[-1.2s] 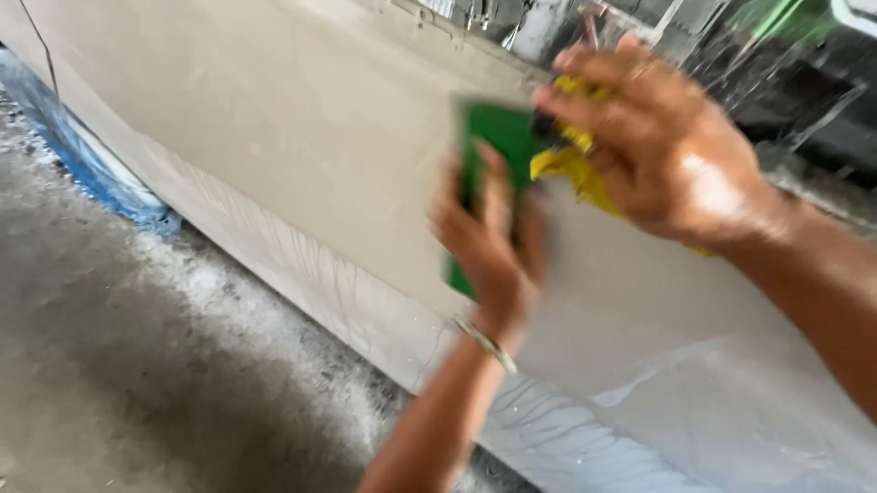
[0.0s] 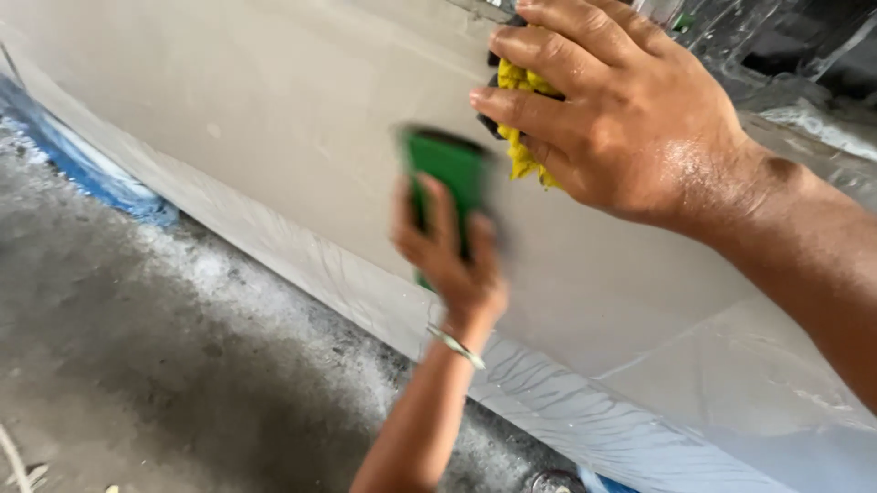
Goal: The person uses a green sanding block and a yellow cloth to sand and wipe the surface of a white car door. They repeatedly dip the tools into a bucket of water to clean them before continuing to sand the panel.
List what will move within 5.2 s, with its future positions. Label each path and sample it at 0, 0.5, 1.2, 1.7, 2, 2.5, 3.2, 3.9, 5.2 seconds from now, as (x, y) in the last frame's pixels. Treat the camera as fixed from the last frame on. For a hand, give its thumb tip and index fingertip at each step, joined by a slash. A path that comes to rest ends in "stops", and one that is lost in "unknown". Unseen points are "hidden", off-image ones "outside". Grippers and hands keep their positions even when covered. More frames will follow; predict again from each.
green sanding block: (444, 199) (499, 257) (450, 212) (492, 273) (397, 218) (438, 277) (425, 259) (500, 301) (342, 109)
yellow and black cloth: (525, 110) (523, 108) (522, 110) (524, 119) (505, 138) (510, 142) (506, 139) (516, 153) (521, 143)
left hand: (475, 215)/(423, 180) (517, 267)/(471, 231) (486, 230)/(435, 195) (519, 285)/(476, 252) (461, 252)/(417, 224) (454, 291)/(411, 274) (466, 283)/(422, 264) (529, 317)/(493, 289) (408, 118)/(343, 67)
right hand: (529, 132)/(488, 97) (525, 145)/(479, 102) (524, 156)/(484, 107) (535, 179)/(480, 133) (537, 228)/(464, 190) (537, 231)/(463, 189) (524, 227)/(469, 190) (525, 211)/(475, 183) (503, 126)/(465, 64)

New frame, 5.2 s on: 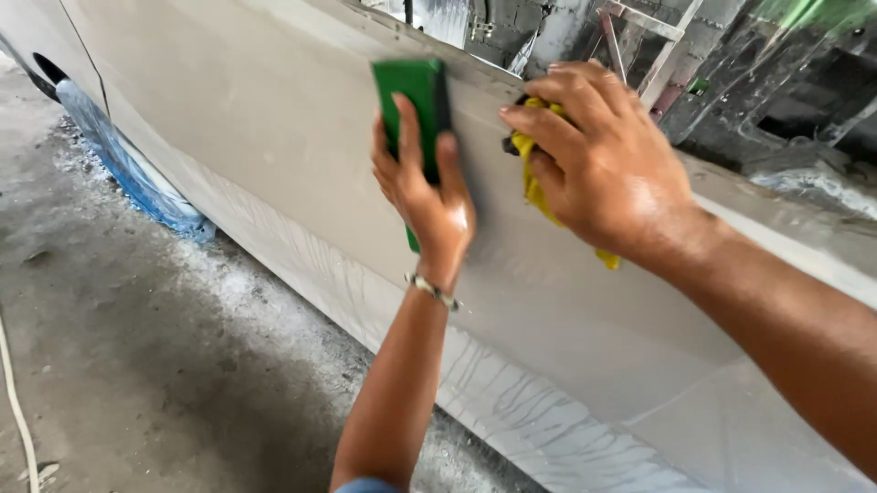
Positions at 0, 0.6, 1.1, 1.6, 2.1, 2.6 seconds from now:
green sanding block: (414, 140) (426, 213) (457, 200) (518, 231) (452, 170) (435, 132)
yellow and black cloth: (551, 171) (471, 152) (559, 179) (570, 171) (558, 160) (562, 151)
left hand: (463, 149)/(418, 109) (462, 210)/(413, 179) (500, 206)/(454, 170) (550, 240)/(515, 193) (495, 194)/(454, 154) (484, 154)/(440, 118)
right hand: (538, 158)/(513, 112) (442, 137)/(409, 91) (561, 169)/(518, 132) (584, 154)/(534, 112) (569, 148)/(525, 101) (570, 132)/(529, 86)

